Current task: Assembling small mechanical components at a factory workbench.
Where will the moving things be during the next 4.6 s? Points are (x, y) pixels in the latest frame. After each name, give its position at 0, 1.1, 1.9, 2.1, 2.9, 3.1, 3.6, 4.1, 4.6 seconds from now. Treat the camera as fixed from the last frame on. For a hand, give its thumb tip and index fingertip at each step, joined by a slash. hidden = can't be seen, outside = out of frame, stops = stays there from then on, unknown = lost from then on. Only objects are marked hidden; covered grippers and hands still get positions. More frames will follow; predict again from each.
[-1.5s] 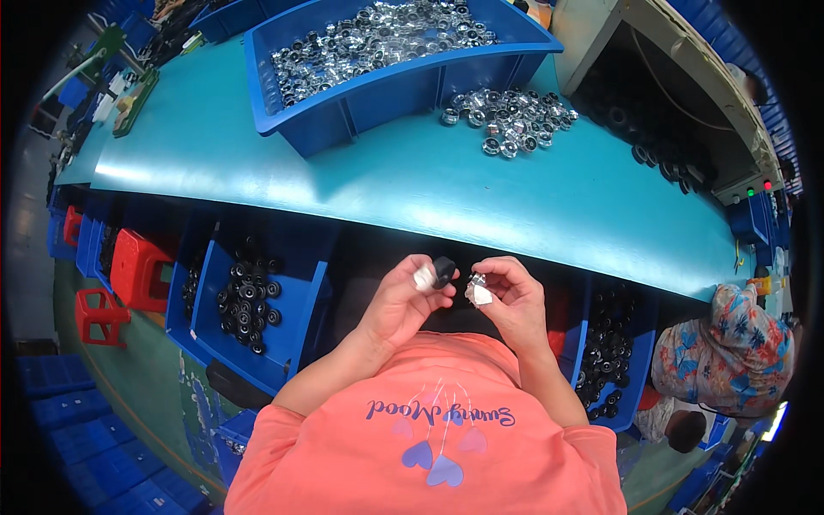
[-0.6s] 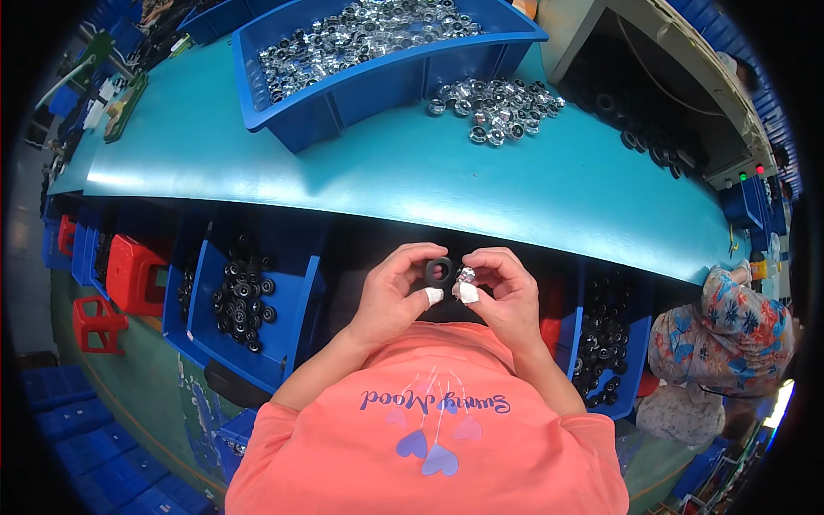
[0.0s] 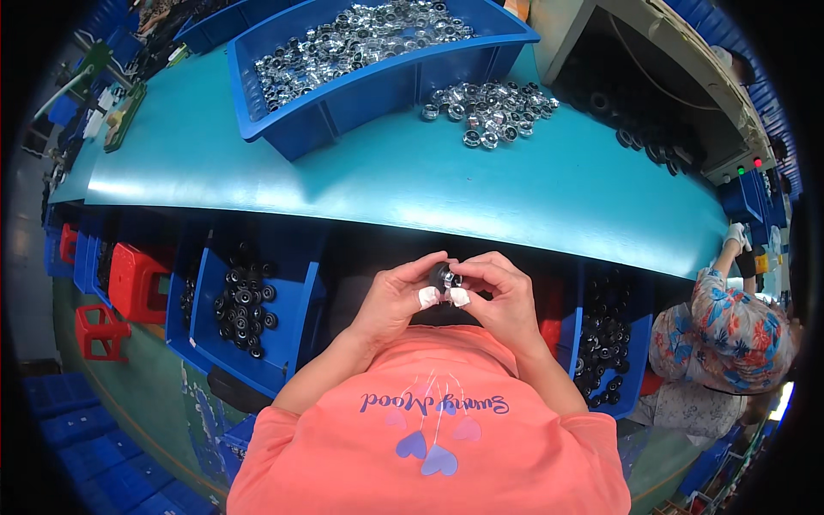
chrome wheel hub: (452, 279) (433, 280) (436, 269) (442, 272) (436, 271) (435, 273) hidden hidden hidden
left hand: (439, 293)/(443, 254) (432, 276)/(439, 259) (445, 288)/(447, 250) (444, 291)/(446, 252) (448, 291)/(441, 253) (449, 293)/(442, 256) (262, 273)/(249, 244) (359, 283)/(362, 257) (437, 255)/(447, 228)
right hand: (454, 294)/(452, 269) (444, 290)/(443, 267) (451, 279)/(444, 262) (447, 281)/(444, 267) (456, 269)/(441, 265) (458, 269)/(441, 267) (568, 161)/(571, 149) (594, 118)/(595, 98) (464, 265)/(454, 222)

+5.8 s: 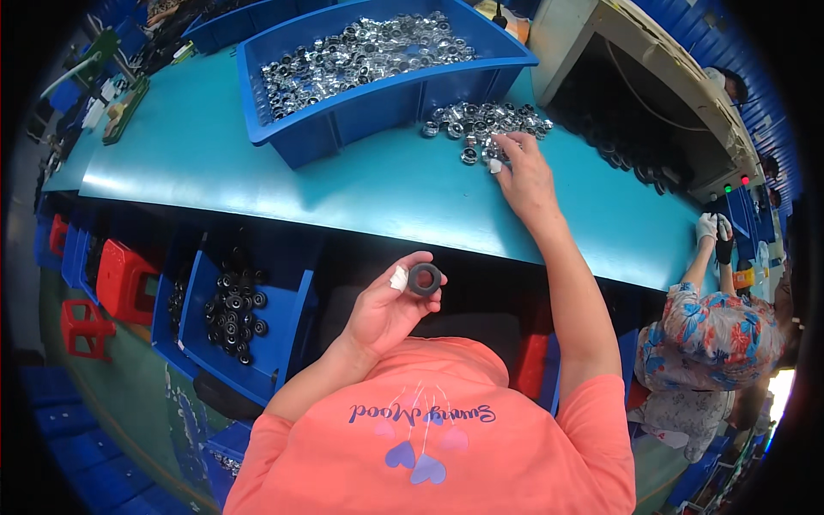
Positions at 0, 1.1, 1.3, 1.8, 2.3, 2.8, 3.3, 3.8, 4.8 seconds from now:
black rubber tire: (424, 279) (450, 287) (452, 288) (462, 294) (457, 297) (440, 295) (442, 285) (432, 289) (441, 298)
chrome wheel hub: hidden (474, 301) (473, 300) (471, 301) (461, 303) (440, 298) (441, 288) (432, 291) (435, 291)
left hand: (400, 278)/(426, 257) (448, 304)/(450, 271) (454, 304)/(453, 271) (451, 300)/(463, 277) (457, 306)/(466, 284) (444, 299)/(451, 282) (442, 294)/(448, 274) (435, 291)/(443, 277) (442, 313)/(453, 279)
right hand: (495, 166)/(497, 139) (469, 315)/(471, 291) (467, 313)/(472, 288) (467, 312)/(476, 295) (467, 311)/(468, 300) (454, 316)/(456, 293) (452, 300)/(452, 281) (448, 304)/(444, 287) (440, 302)/(443, 291)

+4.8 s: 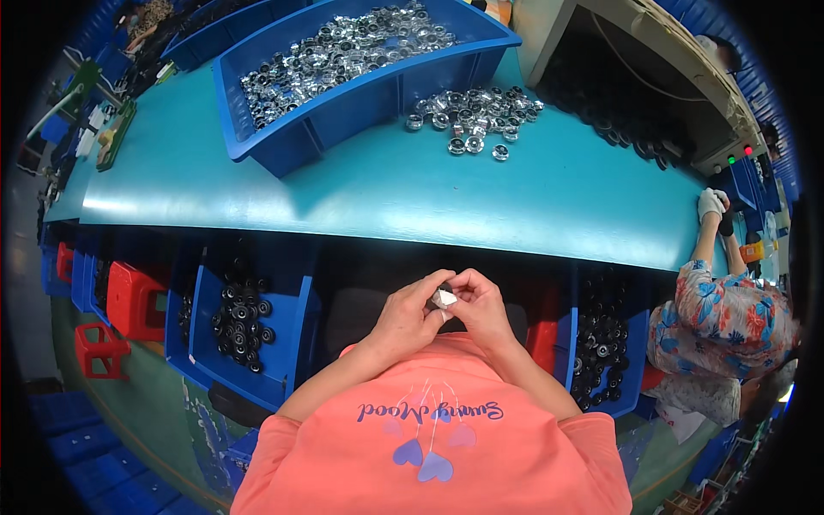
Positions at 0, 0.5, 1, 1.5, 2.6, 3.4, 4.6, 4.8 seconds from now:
black rubber tire: hidden hidden hidden hidden hidden (414, 283) (434, 292) (433, 292)
chrome wheel hub: (500, 152) (500, 152) (500, 152) (500, 152) (500, 152) (502, 152) (466, 291) (465, 293)
left hand: (443, 310)/(450, 275) (451, 308)/(445, 274) (446, 306)/(449, 282) (449, 310)/(444, 275) (336, 300)/(335, 273) (381, 260)/(436, 277) (443, 306)/(430, 274) (443, 307)/(429, 278)
right hand: (441, 299)/(443, 288) (454, 293)/(443, 280) (447, 298)/(440, 282) (451, 298)/(441, 279) (557, 116)/(558, 106) (497, 175)/(499, 150) (465, 303)/(461, 280) (464, 306)/(459, 285)

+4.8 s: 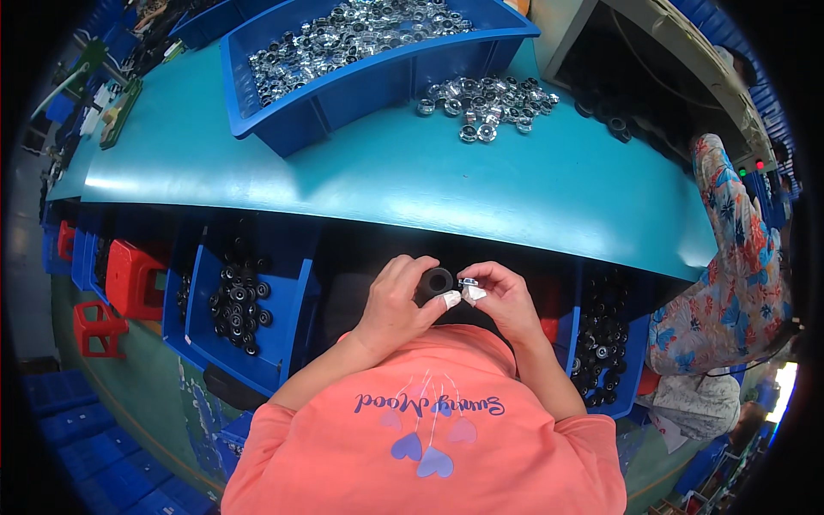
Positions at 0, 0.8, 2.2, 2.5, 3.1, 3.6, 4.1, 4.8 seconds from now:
left hand: (446, 297)/(433, 268) (445, 307)/(443, 268) (445, 305)/(446, 265) (412, 279)/(446, 258) (410, 271)/(438, 252) (404, 256)/(435, 270) (412, 265)/(435, 275) (416, 274)/(439, 261)

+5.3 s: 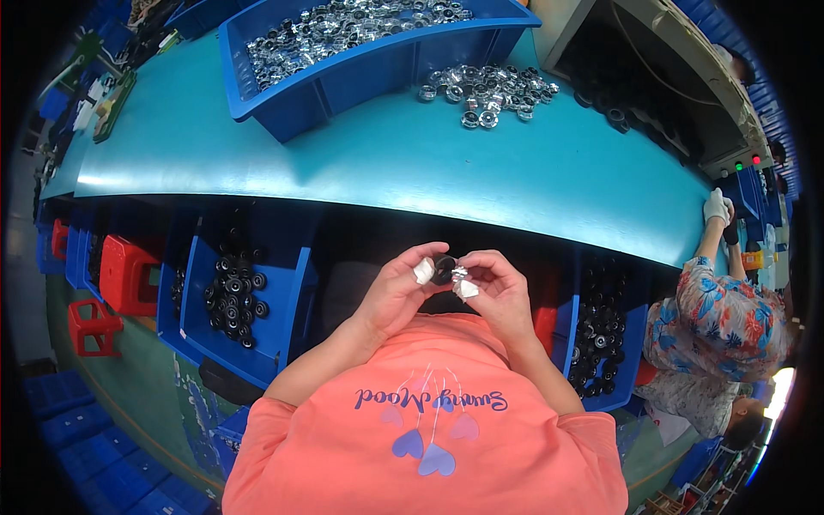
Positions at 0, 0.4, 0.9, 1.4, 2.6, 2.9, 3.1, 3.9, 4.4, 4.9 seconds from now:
black rubber tire: (443, 269) (445, 267) (428, 267) (434, 267) (446, 264) (445, 261) (442, 265) (425, 271) hidden hidden
chrome wheel hub: (460, 274) (453, 272) (428, 270) (434, 270) (446, 265) (445, 261) (443, 266) (426, 269) hidden hidden
black rubber tire: hidden hidden hidden hidden hidden hidden hidden hidden (587, 101) (471, 243)
left hand: (426, 264)/(443, 247) (446, 274)/(452, 251) (431, 265)/(440, 253) (438, 271)/(444, 253) (443, 281)/(449, 245) (448, 273)/(453, 245) (444, 271)/(451, 251) (440, 283)/(424, 253) (258, 274)/(235, 243) (454, 243)/(481, 223)
right hand: (458, 288)/(461, 265) (455, 285)/(456, 264) (446, 285)/(444, 261) (450, 287)/(446, 261) (451, 270)/(449, 259) (462, 262)/(453, 260) (460, 265)/(453, 263) (479, 264)/(477, 255) (583, 111)/(588, 105) (482, 265)/(481, 248)

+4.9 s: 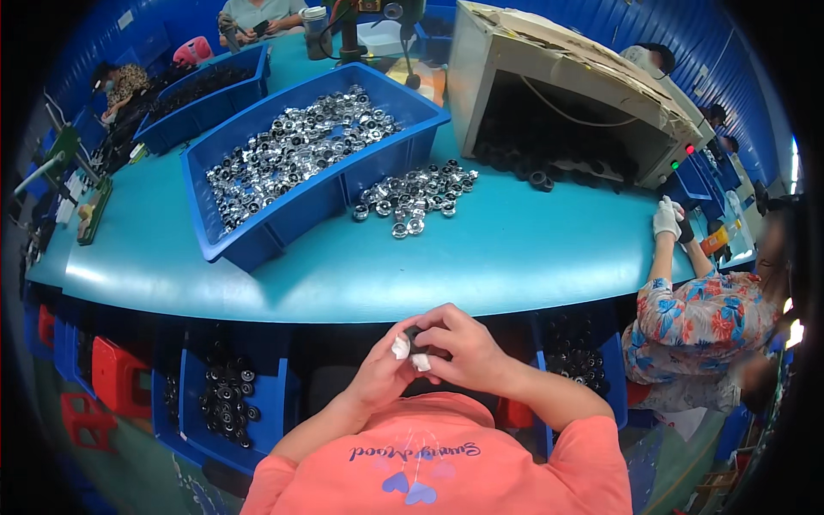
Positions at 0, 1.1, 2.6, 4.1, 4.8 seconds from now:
black rubber tire: (415, 339) (382, 354) (404, 354) stops
chrome wheel hub: (399, 230) (417, 273) (442, 355) (404, 361) (398, 361)
left hand: (398, 342)/(423, 319) (355, 335)/(398, 331) (379, 355)/(417, 341) (406, 362)/(411, 341) (398, 359)/(402, 343)
right hand: (427, 354)/(423, 341) (416, 279)/(409, 266) (440, 371)/(441, 344) (412, 374)/(412, 348) (413, 368)/(407, 355)

